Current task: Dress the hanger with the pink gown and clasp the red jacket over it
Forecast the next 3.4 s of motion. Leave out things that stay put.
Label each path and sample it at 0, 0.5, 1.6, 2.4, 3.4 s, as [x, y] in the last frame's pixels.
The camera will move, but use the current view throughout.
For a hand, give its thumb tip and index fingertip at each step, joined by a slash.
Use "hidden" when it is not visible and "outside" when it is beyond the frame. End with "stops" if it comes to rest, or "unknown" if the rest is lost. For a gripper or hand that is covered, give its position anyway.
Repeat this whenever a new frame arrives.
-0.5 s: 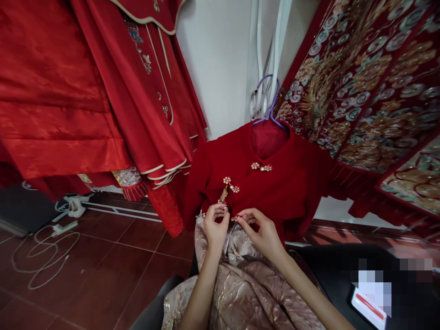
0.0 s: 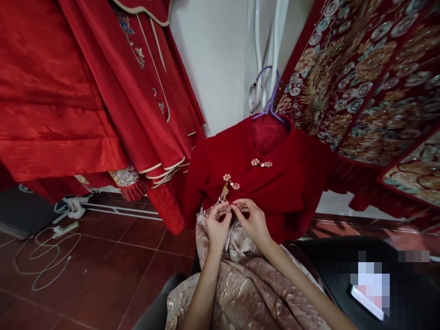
left hand: [230, 210]/[229, 205] [231, 211]/[232, 207] [232, 211]/[232, 208] [234, 213]/[233, 211] [234, 187]/[235, 185]
right hand: [235, 207]/[234, 205] [236, 206]/[236, 204] [242, 213]/[242, 208] [243, 213]/[242, 208] [272, 214]/[271, 212]

